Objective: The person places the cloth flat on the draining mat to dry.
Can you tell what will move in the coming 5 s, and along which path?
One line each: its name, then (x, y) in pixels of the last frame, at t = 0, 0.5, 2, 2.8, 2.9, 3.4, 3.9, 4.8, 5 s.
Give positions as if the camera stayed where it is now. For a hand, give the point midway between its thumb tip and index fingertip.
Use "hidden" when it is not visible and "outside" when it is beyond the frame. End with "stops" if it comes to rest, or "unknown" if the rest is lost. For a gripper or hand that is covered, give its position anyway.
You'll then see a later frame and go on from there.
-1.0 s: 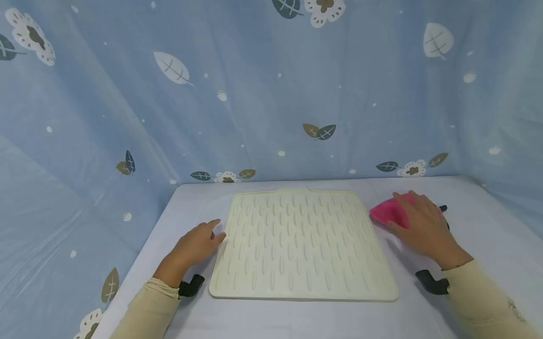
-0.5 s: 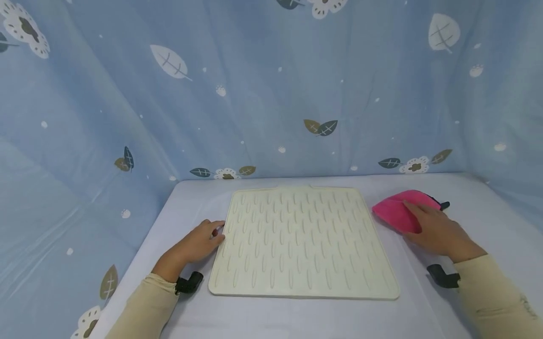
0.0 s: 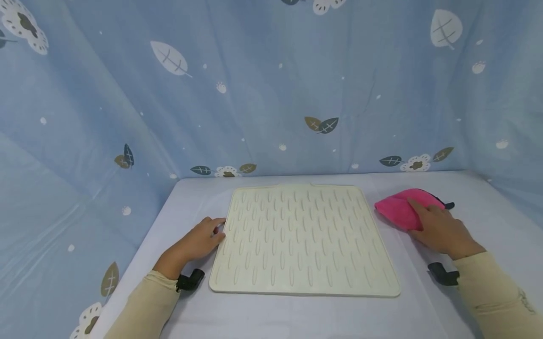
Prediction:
pink and grey cloth: (409, 209) (412, 212) (391, 204) (354, 206) (347, 206) (322, 203) (301, 216) (311, 218) (314, 218)
right hand: (414, 222) (414, 218) (399, 202) (366, 207) (358, 206) (336, 199) (313, 210) (333, 217) (345, 219)

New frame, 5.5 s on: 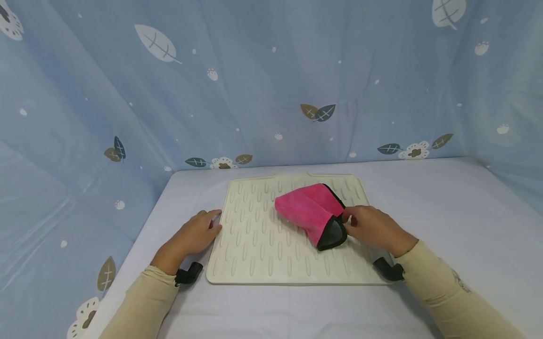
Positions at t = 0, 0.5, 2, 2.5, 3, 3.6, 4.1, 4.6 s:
pink and grey cloth: (312, 214) (312, 214) (311, 212) (311, 213) (318, 214) (317, 219) (308, 224) (295, 228)
left hand: (217, 219) (276, 214) (286, 223) (281, 223) (324, 220) (313, 220) (278, 209) (238, 229)
right hand: (344, 226) (343, 226) (339, 243) (341, 242) (340, 242) (340, 243) (343, 241) (345, 244)

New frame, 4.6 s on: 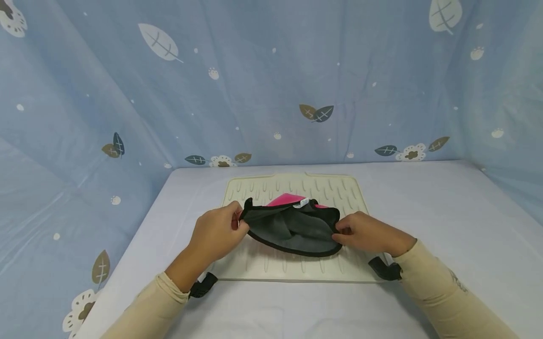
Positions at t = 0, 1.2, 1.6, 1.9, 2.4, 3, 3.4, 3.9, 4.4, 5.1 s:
pink and grey cloth: (292, 226) (299, 231) (293, 232) (284, 231) (287, 236) (287, 237) (287, 238) (293, 238) (296, 239) (285, 232)
left hand: (235, 226) (275, 230) (255, 216) (230, 215) (214, 234) (218, 252) (232, 236) (286, 208) (296, 203) (266, 189)
right hand: (340, 242) (324, 238) (329, 241) (336, 245) (345, 253) (349, 249) (343, 242) (337, 237) stops

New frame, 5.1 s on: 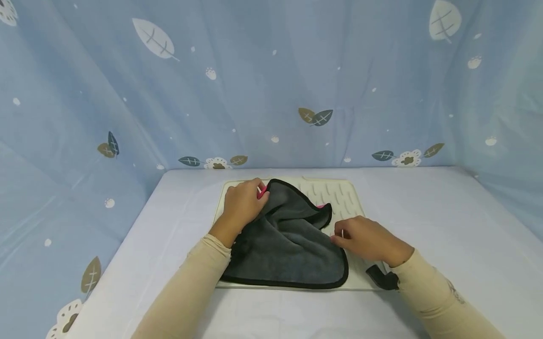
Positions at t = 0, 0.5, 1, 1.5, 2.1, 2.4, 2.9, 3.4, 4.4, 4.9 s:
pink and grey cloth: (283, 238) (281, 235) (280, 235) (282, 233) stops
left hand: (264, 193) (249, 189) (242, 189) (238, 188) (239, 187) (237, 185) (236, 185) (237, 192) stops
right hand: (334, 243) (329, 209) (328, 221) (335, 205) (341, 191) (338, 187) (335, 187) (332, 192) (319, 234) (322, 256)

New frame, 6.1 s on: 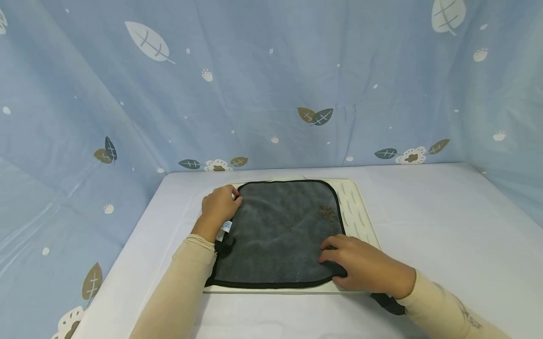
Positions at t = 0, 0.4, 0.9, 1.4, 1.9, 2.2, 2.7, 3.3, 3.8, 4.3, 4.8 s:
left hand: (237, 197) (237, 198) (237, 198) (237, 198) (237, 199) (243, 196) (262, 236) (265, 280) (245, 285) (238, 272) (242, 282)
right hand: (325, 274) (327, 271) (323, 271) (325, 270) (326, 274) (326, 274) (326, 272) (324, 270) (325, 262) (332, 267) (336, 276)

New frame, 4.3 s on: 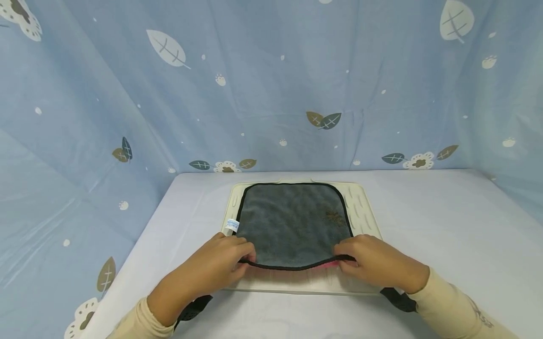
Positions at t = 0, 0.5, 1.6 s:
left hand: (247, 269) (250, 279) (258, 270)
right hand: (338, 268) (342, 276) (332, 278)

